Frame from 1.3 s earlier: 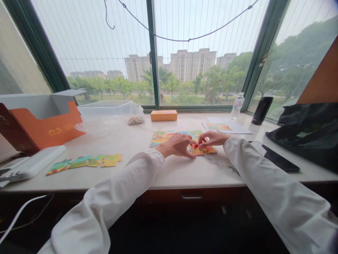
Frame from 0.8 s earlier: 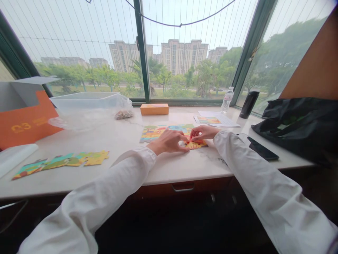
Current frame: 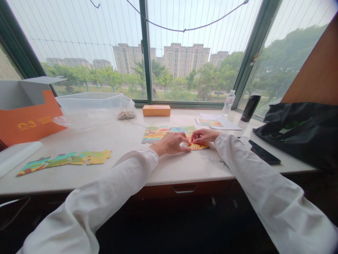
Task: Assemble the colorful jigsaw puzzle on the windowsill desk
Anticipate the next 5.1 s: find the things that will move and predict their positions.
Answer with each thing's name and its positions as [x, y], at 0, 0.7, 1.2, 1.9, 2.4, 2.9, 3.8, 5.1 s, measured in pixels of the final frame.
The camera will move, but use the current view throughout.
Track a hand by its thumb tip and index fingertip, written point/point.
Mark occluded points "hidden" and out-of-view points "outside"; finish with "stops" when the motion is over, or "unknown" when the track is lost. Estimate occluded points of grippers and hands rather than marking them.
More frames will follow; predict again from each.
yellow puzzle piece: [99, 157] [99, 157] [99, 157] [99, 157] [99, 157] [98, 160] [125, 149] [181, 146]
left hand: [190, 150]/[191, 146] [190, 150]/[190, 146] [186, 140]/[185, 139] [179, 134]/[173, 137] [132, 135]/[127, 135] [88, 168]/[95, 154] [120, 157]/[119, 146] [180, 152]/[174, 143]
right hand: [193, 143]/[192, 142] [194, 144]/[196, 141] [194, 133]/[195, 132] [191, 140]/[192, 138] [191, 138]/[192, 138] [191, 138]/[192, 139] [156, 155]/[157, 147] [186, 144]/[188, 143]

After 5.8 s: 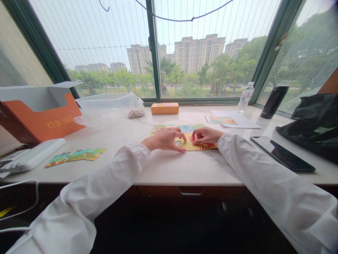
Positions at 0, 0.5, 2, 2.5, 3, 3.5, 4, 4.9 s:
green and yellow puzzle piece: [95, 154] [95, 154] [95, 154] [95, 154] [95, 154] [95, 154] [95, 157] [120, 144]
left hand: [185, 152]/[185, 142] [185, 146]/[185, 144] [185, 151]/[182, 143] [185, 148]/[182, 142] [123, 143]/[123, 139] [87, 163]/[92, 150] [86, 168]/[99, 151] [117, 151]/[119, 132]
right hand: [193, 145]/[194, 142] [193, 145]/[194, 142] [191, 145]/[191, 142] [192, 136]/[193, 136] [192, 136]/[193, 137] [192, 137]/[194, 139] [140, 159]/[145, 156] [126, 152]/[125, 139]

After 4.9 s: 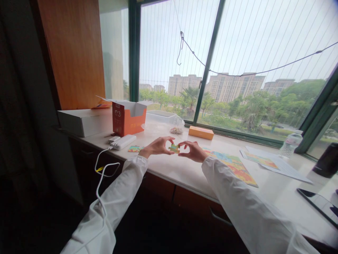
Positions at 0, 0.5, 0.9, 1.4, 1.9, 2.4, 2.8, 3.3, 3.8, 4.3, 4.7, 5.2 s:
green and yellow puzzle piece: [174, 149] [209, 155] [214, 164] [215, 165] stops
teal and red puzzle piece: [134, 149] [134, 149] [134, 149] [134, 149] [134, 149] [134, 149] [134, 149] [134, 149] [134, 149] [134, 149] [138, 150] [143, 151]
left hand: [174, 153]/[176, 140] [207, 163]/[208, 154] [211, 170]/[214, 162] [211, 170]/[213, 164] [212, 170]/[212, 166] [214, 171]/[215, 167] [212, 168]/[211, 165] [213, 169]/[211, 164] [212, 168]/[210, 164] [196, 144]/[192, 143] [158, 141]/[157, 141] [144, 146]/[145, 142]
right hand: [178, 156]/[178, 146] [213, 161]/[212, 154] [221, 171]/[217, 164] [219, 165]/[218, 166] [217, 164]/[217, 166] [218, 164]/[216, 165] [217, 164]/[216, 164] [217, 167]/[216, 167] [217, 168]/[215, 167] [218, 160]/[218, 163] [216, 167]/[216, 166] [192, 158]/[193, 159]

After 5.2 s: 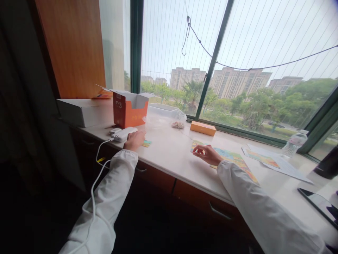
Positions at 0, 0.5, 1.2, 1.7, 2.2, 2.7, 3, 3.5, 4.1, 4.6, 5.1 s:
green and teal puzzle piece: [147, 143] [155, 145] [168, 151] [175, 150] [206, 150] [204, 158] stops
teal and red puzzle piece: [145, 143] [149, 145] [159, 147] stops
left hand: [145, 139]/[146, 135] [146, 144]/[149, 137] [155, 144]/[159, 142] [174, 157]/[176, 147] [204, 156]/[206, 147] [202, 162]/[204, 156] [202, 162]/[204, 158] [202, 161]/[203, 159] [202, 161]/[203, 158] [202, 159]/[202, 156] [193, 141]/[191, 138]
right hand: [193, 153]/[194, 154] [151, 150]/[154, 144] [164, 156]/[172, 153] [175, 156]/[177, 150] [208, 157]/[209, 150] [207, 163]/[209, 160] [207, 164]/[209, 160] [209, 160]/[210, 158] [209, 161]/[208, 161] [208, 161]/[208, 159] [214, 155]/[211, 155]

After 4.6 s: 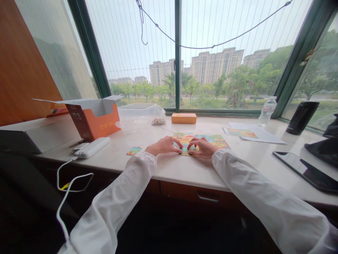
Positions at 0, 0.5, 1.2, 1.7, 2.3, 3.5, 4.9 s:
teal and red puzzle piece: [134, 151] [134, 151] [134, 152] [135, 153] [147, 152] [175, 150] [176, 149]
left hand: [182, 153]/[183, 149] [167, 137]/[166, 135] [135, 156]/[138, 148] [132, 159]/[134, 145] [145, 159]/[147, 142] [172, 156]/[176, 150] [173, 155]/[176, 146]
right hand: [189, 153]/[188, 151] [193, 145]/[191, 146] [149, 155]/[153, 152] [137, 161]/[141, 150] [150, 159]/[152, 149] [176, 154]/[179, 150] [189, 137]/[190, 138]

